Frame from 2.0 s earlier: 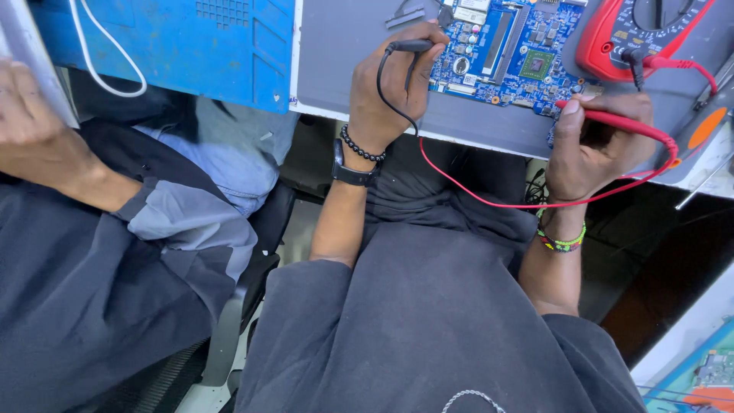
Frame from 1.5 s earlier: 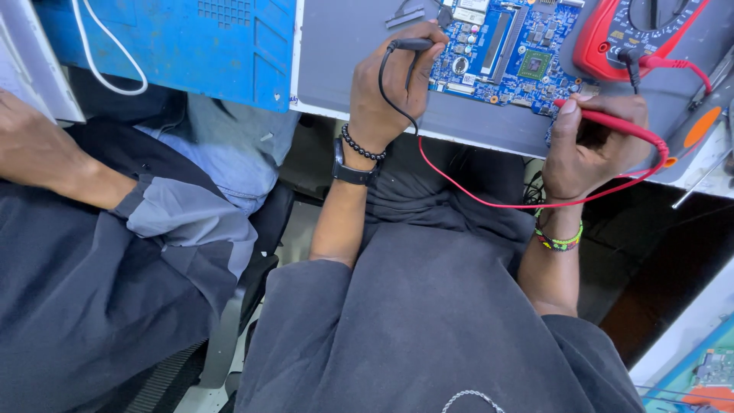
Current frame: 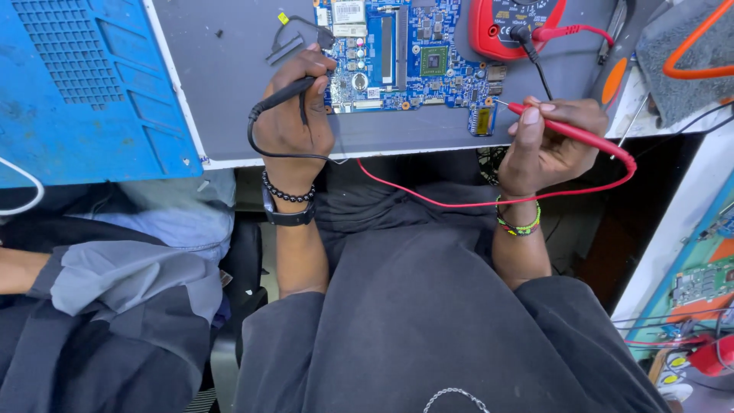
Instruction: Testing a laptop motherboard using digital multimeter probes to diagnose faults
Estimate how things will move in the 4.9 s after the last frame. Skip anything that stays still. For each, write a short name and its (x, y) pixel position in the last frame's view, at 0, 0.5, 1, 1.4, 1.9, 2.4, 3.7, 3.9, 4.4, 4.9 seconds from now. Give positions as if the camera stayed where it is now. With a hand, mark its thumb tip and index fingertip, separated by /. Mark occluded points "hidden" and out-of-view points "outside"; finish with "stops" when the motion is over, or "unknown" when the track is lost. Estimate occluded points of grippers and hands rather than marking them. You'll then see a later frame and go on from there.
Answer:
red multimeter probe: (564, 128) (557, 112) (550, 114) (547, 114) (527, 103) (512, 119) hidden hidden hidden hidden
black multimeter probe: (286, 93) (286, 94) (289, 94) (290, 91) (290, 72) (272, 67) (219, 57) (234, 42) (235, 32) (251, 13)
left hand: (316, 82)/(322, 69) (316, 80)/(324, 67) (319, 80)/(326, 69) (319, 83)/(326, 64) (314, 92)/(302, 81) (296, 90)/(292, 79) (254, 64)/(255, 35) (264, 56)/(271, 23) (267, 42)/(275, 17) (284, 24)/(296, 0)
right hand: (538, 103)/(547, 110) (528, 89)/(538, 91) (522, 91)/(530, 95) (522, 94)/(529, 96) (511, 88)/(517, 91) (482, 99)/(504, 104) (324, 189)/(299, 152) (307, 220)/(298, 173) (324, 239)/(302, 201) (327, 234)/(306, 194)

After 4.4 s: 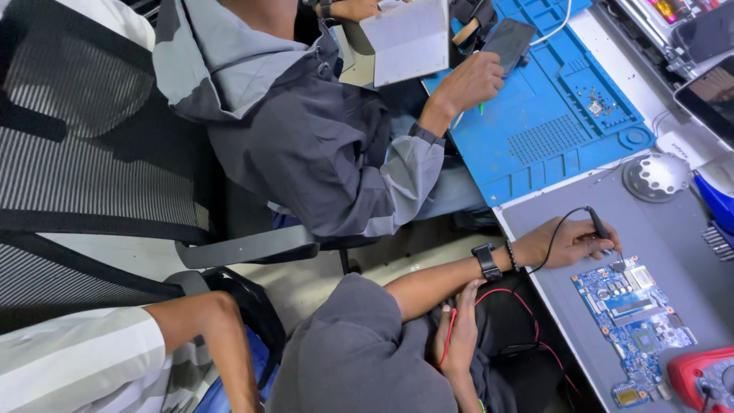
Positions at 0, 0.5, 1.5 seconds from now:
left hand: (608, 244)/(617, 245) (618, 250)/(626, 254) (619, 255)/(629, 257)
right hand: (449, 305)/(474, 281) (467, 307)/(497, 283) (473, 314)/(475, 292)

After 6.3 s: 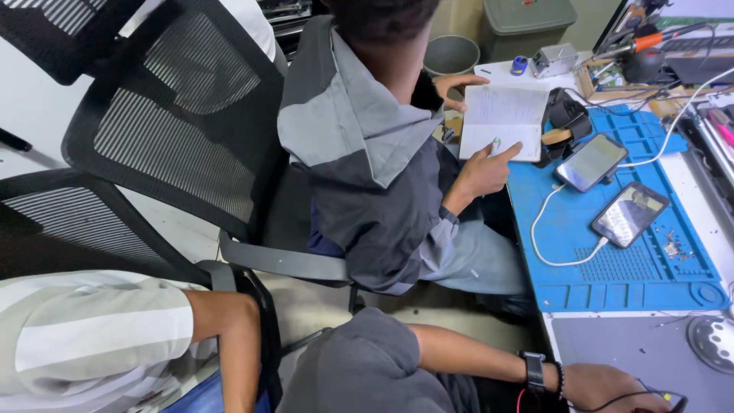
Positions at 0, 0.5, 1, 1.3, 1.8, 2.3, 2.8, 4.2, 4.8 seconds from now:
black multimeter probe: (678, 405) (660, 377) (629, 366) (641, 378) (648, 396) stops
left hand: outside (666, 409)/(675, 403) (647, 391)/(649, 393) (653, 400)/(647, 409) outside outside outside stops

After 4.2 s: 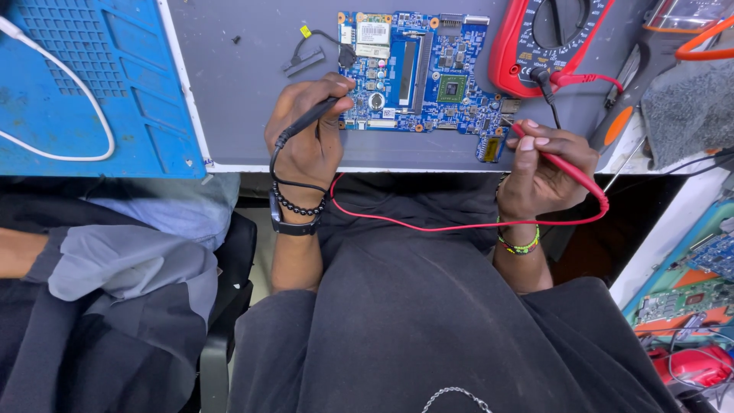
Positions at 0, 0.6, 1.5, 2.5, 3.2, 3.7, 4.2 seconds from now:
red multimeter probe: (556, 161) (552, 159) (535, 159) (522, 153) (522, 157) (520, 152) (522, 147)
right hand: (534, 136)/(545, 143) (531, 135)/(542, 142) (505, 133)/(517, 139) (489, 129)/(502, 135) (489, 129)/(499, 136) (491, 128)/(500, 134) (493, 127)/(506, 129)

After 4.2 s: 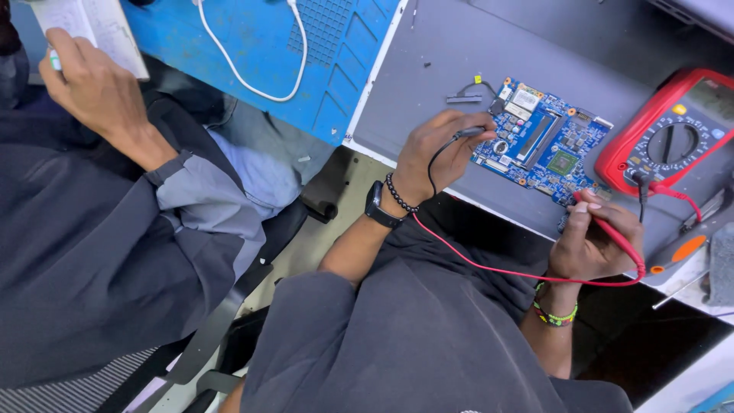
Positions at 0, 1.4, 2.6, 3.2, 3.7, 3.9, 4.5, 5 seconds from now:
right hand: (588, 203)/(598, 209) (587, 202)/(595, 212) (587, 203)/(594, 211) (588, 202)/(596, 210) (588, 202)/(595, 209) (589, 203)/(595, 210) (582, 200)/(586, 214) (579, 197)/(582, 209)

